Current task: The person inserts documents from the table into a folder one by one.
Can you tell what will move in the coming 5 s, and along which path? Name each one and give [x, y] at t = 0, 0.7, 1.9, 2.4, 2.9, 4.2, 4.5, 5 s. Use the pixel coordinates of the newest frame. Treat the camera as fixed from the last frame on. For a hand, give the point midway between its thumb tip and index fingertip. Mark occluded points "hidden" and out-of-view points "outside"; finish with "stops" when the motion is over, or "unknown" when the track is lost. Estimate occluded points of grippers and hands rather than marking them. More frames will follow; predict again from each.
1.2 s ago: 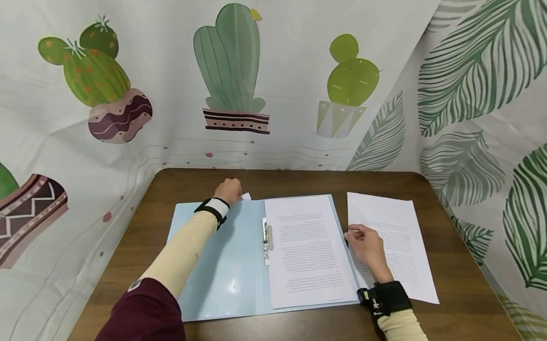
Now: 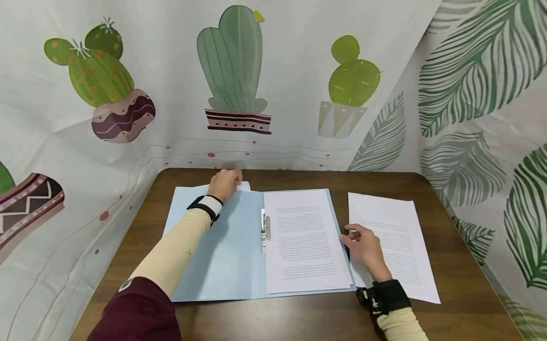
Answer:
text sheet with red lines: [242, 187] [221, 184] [208, 166] [207, 165] [216, 162] [253, 248] [258, 256] [260, 261]
left hand: [236, 182] [230, 163] [217, 121] [213, 110] [224, 101] [277, 185] [279, 193] [279, 197]
right hand: [340, 231] [340, 232] [341, 231] [341, 231] [341, 229] [307, 226] [293, 239] [289, 249]

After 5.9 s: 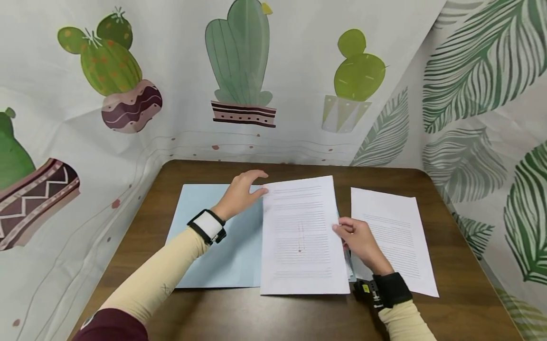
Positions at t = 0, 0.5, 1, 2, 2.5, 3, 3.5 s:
text sheet with red lines: [302, 236] [323, 233] [324, 234] [331, 237] [318, 233] [309, 236] [309, 236]
left hand: [264, 184] [248, 231] [253, 247] [257, 270] unknown
right hand: [328, 225] [350, 225] [352, 228] [358, 229] [342, 221] [332, 222] [332, 223]

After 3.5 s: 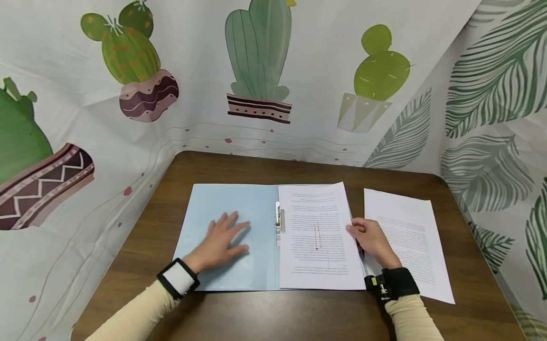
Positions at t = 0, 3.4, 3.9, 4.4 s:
drawing sheet with red stamps: hidden hidden [196, 179] [184, 197]

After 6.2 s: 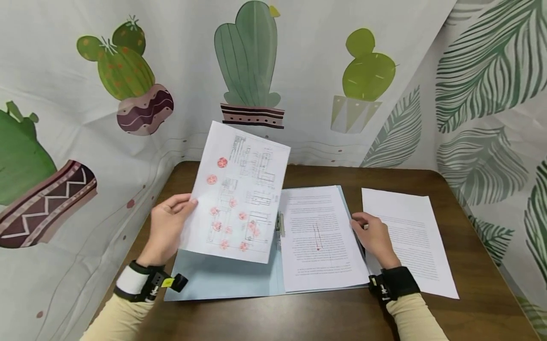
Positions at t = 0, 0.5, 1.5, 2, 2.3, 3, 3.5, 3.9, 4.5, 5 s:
drawing sheet with red stamps: [238, 194] [277, 201] [307, 209] [319, 212] [328, 215] [336, 230] [331, 232] [322, 232] [318, 234] [317, 236]
left hand: [194, 198] [232, 203] [265, 211] [268, 220] [265, 227] [259, 251] stops
right hand: [349, 218] [346, 209] [335, 216] [347, 213] [356, 215] [363, 224] [357, 224] [348, 223] [344, 224] [342, 227]

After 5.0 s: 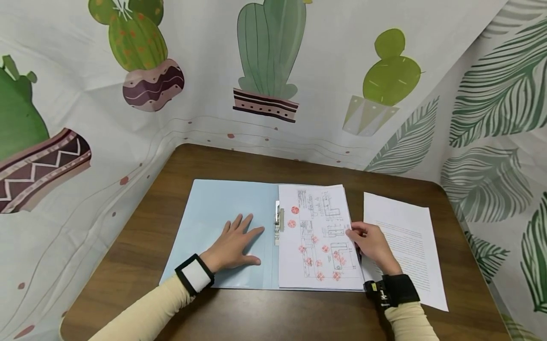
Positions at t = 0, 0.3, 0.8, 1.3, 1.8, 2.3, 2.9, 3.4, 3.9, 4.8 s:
plain text sheet: [403, 248] [403, 248] [403, 248] [403, 248] [403, 248] [403, 248] [400, 246] [402, 245] [404, 246] [428, 232]
right hand: [343, 228] [344, 225] [344, 225] [355, 223] [383, 225] [413, 238] [418, 243] [423, 242] [428, 243] [465, 231]

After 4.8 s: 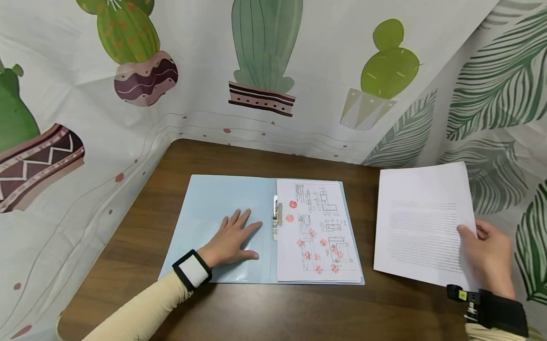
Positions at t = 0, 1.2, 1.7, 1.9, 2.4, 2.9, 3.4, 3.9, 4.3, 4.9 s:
plain text sheet: [425, 225] [354, 220] [329, 226] [322, 227] [318, 229] stops
right hand: [461, 224] [380, 210] [355, 216] [348, 217] [342, 219] [339, 220] [349, 220] [331, 235] [327, 240] [328, 239]

